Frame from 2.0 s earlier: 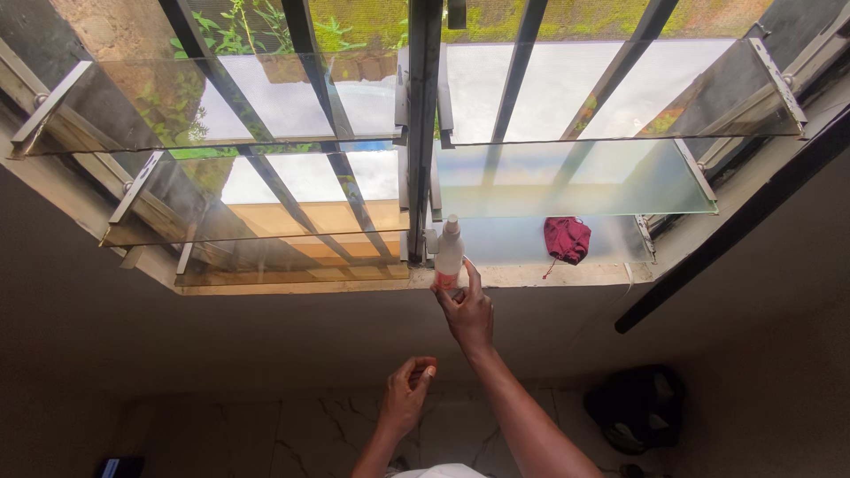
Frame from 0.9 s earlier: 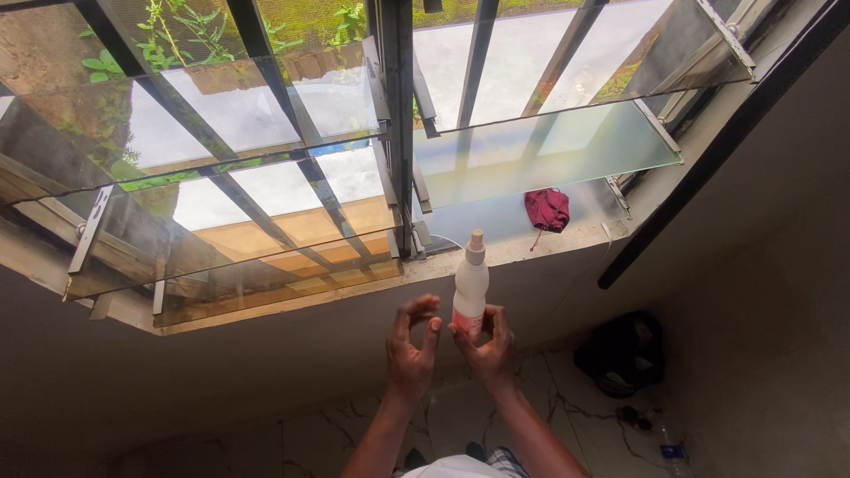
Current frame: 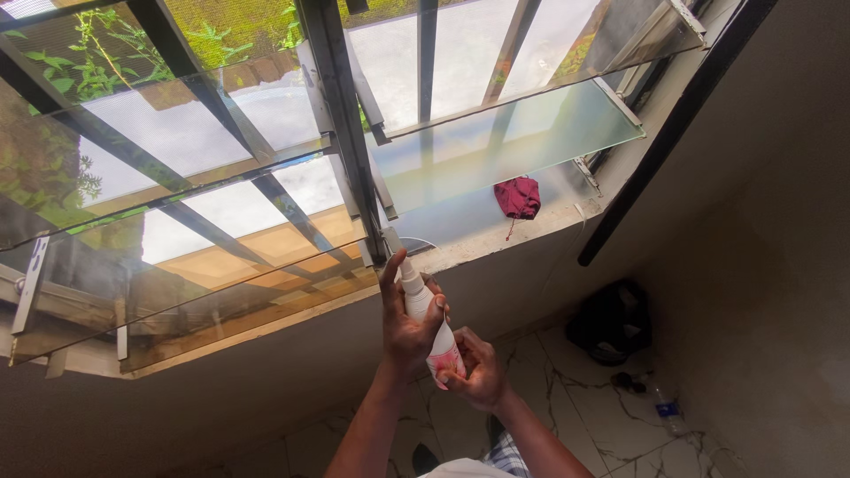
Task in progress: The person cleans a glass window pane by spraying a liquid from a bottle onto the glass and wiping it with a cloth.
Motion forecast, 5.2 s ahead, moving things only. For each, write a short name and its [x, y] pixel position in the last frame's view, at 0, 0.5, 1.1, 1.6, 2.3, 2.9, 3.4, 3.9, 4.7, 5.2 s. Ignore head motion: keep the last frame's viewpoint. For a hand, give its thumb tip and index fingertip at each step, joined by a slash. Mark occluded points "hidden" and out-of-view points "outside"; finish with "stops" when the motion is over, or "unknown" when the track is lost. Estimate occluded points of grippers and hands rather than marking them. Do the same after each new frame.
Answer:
white spray bottle with pink label: [432, 325] [446, 311] [461, 307] [454, 304] [450, 299] [447, 298] [447, 294] [448, 293] [469, 287] [517, 254]
left hand: [441, 299]/[403, 251] [448, 272]/[419, 243] [451, 271]/[408, 236] [449, 268]/[414, 236] [441, 261]/[418, 235] [440, 260]/[418, 236] [439, 259]/[417, 234] [442, 259]/[418, 234] [466, 265]/[422, 236] [526, 303]/[497, 277]
right hand: [443, 374]/[443, 350] [483, 343]/[462, 327] [486, 347]/[468, 329] [489, 333]/[460, 324] [495, 316]/[476, 307] [493, 318]/[474, 310] [489, 319]/[471, 310] [486, 320]/[469, 311] [478, 327]/[467, 286] [527, 283]/[512, 262]

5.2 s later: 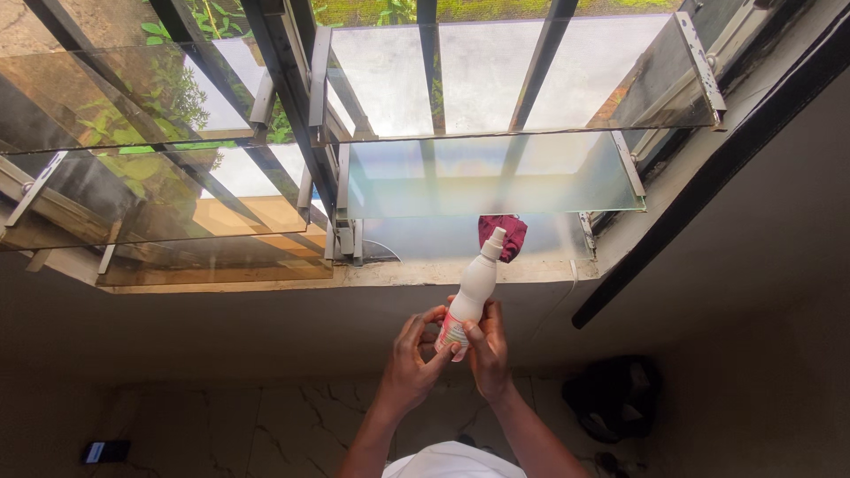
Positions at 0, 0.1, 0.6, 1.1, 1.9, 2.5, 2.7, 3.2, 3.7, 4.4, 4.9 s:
white spray bottle with pink label: [471, 292] [478, 293] [523, 318] [517, 328] [541, 305] [551, 299] [550, 298] [543, 298] [561, 301] [565, 306] [550, 307]
maroon cloth: [505, 235] [505, 235] [505, 235] [505, 235] [505, 235] [488, 228] [436, 225] [430, 230] [429, 229] [424, 227] [417, 227]
left hand: [457, 345]/[443, 308] [463, 349]/[452, 311] [469, 353]/[457, 317] [449, 348]/[448, 325] [524, 253]/[487, 209] [494, 243]/[481, 226] [445, 229]/[429, 212] [449, 239]/[424, 211] [442, 240]/[428, 213] [440, 231]/[429, 210] [427, 239]/[422, 215]
right hand: [469, 325]/[468, 298] [468, 312]/[474, 292] [546, 283]/[564, 250] [535, 290]/[566, 268] [552, 269]/[587, 243] [559, 264]/[593, 238] [557, 258]/[586, 231] [545, 259]/[571, 231] [563, 264]/[595, 238] [566, 266]/[592, 240] [550, 271]/[580, 240]

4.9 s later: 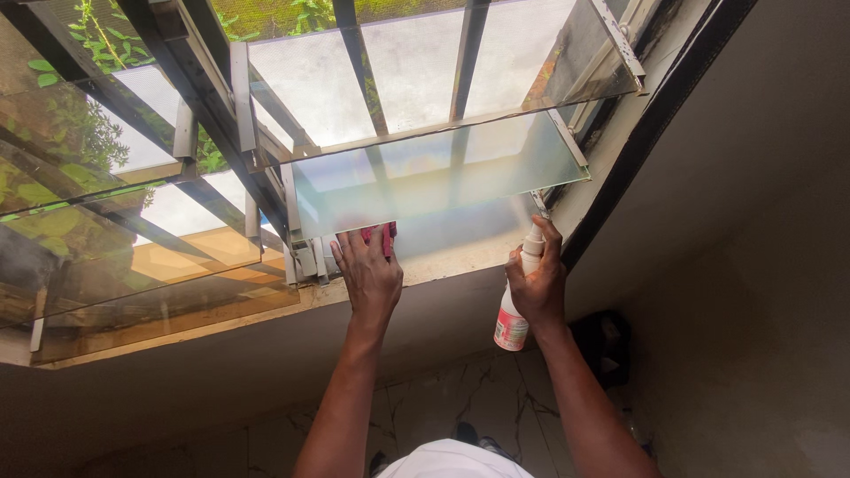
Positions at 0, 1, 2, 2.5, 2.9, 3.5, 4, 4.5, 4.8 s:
white spray bottle with pink label: [522, 289] [440, 312] [488, 314] [476, 314] [476, 311] [485, 311] [525, 274] [520, 272] [512, 275]
maroon cloth: [379, 238] [372, 246] [399, 250] [403, 253] [404, 251] [434, 244] stops
left hand: [391, 247]/[381, 224] [383, 256]/[372, 227] [406, 272]/[415, 245] [424, 269]/[419, 238] [423, 265]/[418, 234] [453, 264]/[446, 230] [434, 259]/[443, 229] stops
right hand: [515, 255]/[536, 220] [434, 272]/[451, 238] [499, 274]/[535, 252] [478, 274]/[498, 241] [474, 271]/[494, 236] [478, 272]/[494, 233] [512, 238]/[527, 204] [507, 238]/[521, 203] [496, 241]/[507, 208]

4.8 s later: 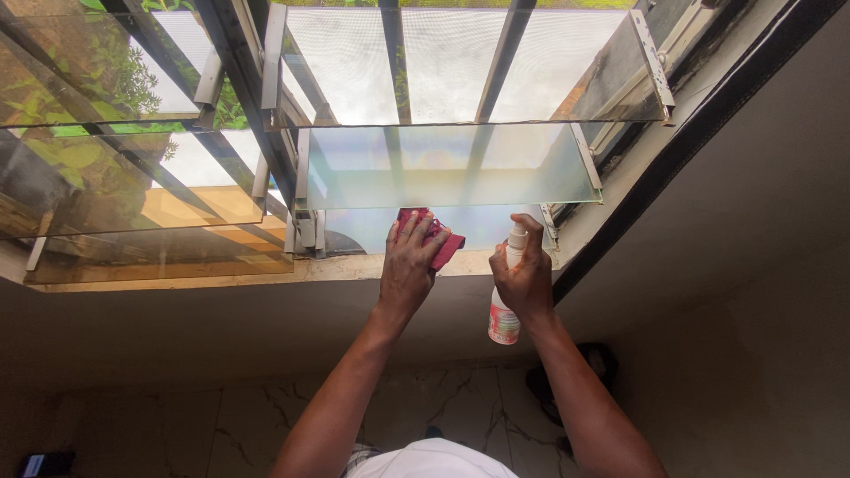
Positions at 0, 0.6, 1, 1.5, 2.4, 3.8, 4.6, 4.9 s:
white spray bottle with pink label: [510, 283] [473, 278] [452, 280] [456, 288] [473, 301] [497, 291] stops
maroon cloth: [433, 238] [402, 245] [374, 243] [367, 239] [384, 237] [423, 238] [456, 243] [420, 247]
left hand: [433, 255]/[448, 227] [404, 268]/[413, 241] [375, 258]/[365, 221] [371, 252]/[364, 225] [395, 247]/[381, 219] [423, 252]/[421, 219] [455, 265]/[465, 236] [418, 262]/[420, 237]
right hand: [499, 247]/[516, 216] [463, 240]/[479, 210] [442, 244]/[457, 213] [445, 253]/[462, 223] [460, 272]/[487, 235] [483, 254]/[500, 252] stops

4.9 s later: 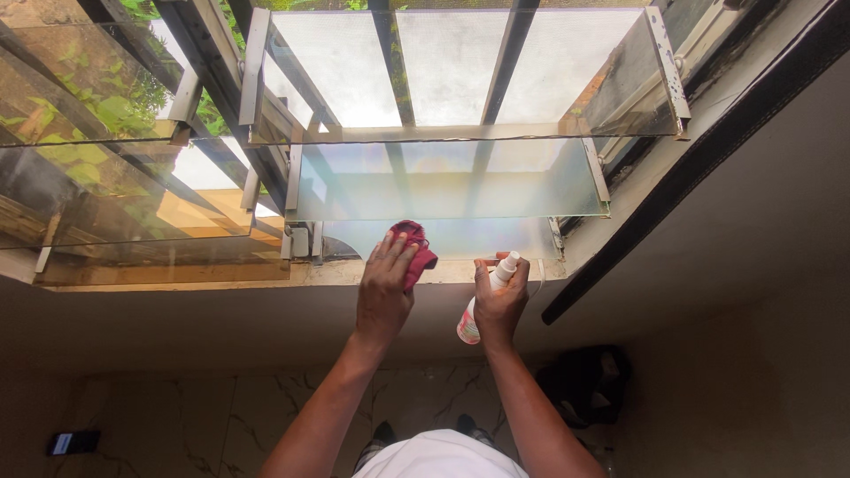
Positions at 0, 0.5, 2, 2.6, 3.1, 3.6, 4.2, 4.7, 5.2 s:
maroon cloth: [413, 252] [424, 236] [443, 256] [438, 244] [440, 251] [428, 243] [419, 244] [398, 242] [389, 239]
left hand: [410, 268]/[413, 242] [423, 244]/[420, 222] [441, 261]/[424, 233] [424, 208]/[424, 200] [439, 244]/[424, 225] [416, 208]/[413, 204] [394, 235]/[419, 220] [379, 237]/[392, 230] [395, 233]/[393, 217]

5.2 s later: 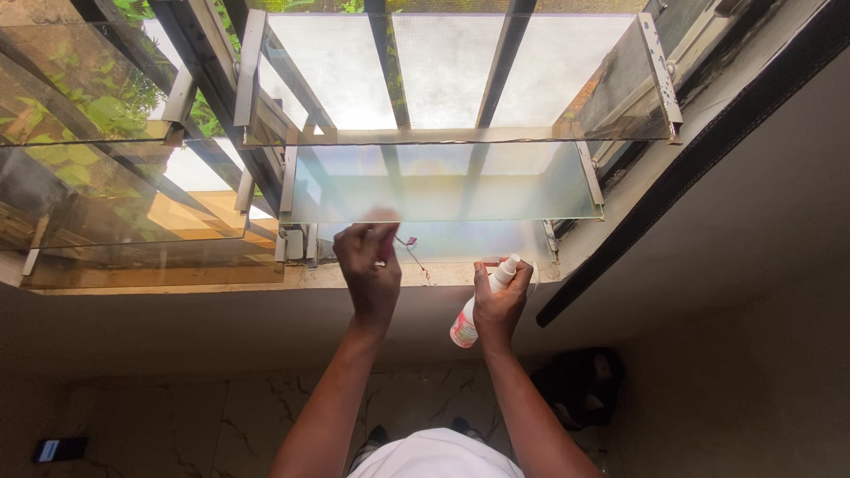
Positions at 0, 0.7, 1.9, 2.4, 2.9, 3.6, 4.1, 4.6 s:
maroon cloth: [385, 239] [443, 228] [477, 230] [413, 241] [455, 233] [443, 239] [458, 244] [457, 243]
left hand: [391, 233]/[389, 217] [464, 237]/[454, 221] [488, 245]/[483, 224] [430, 260]/[420, 224] [475, 249]/[464, 215] [463, 259]/[453, 223] [451, 262]/[468, 227] [448, 259]/[466, 227]

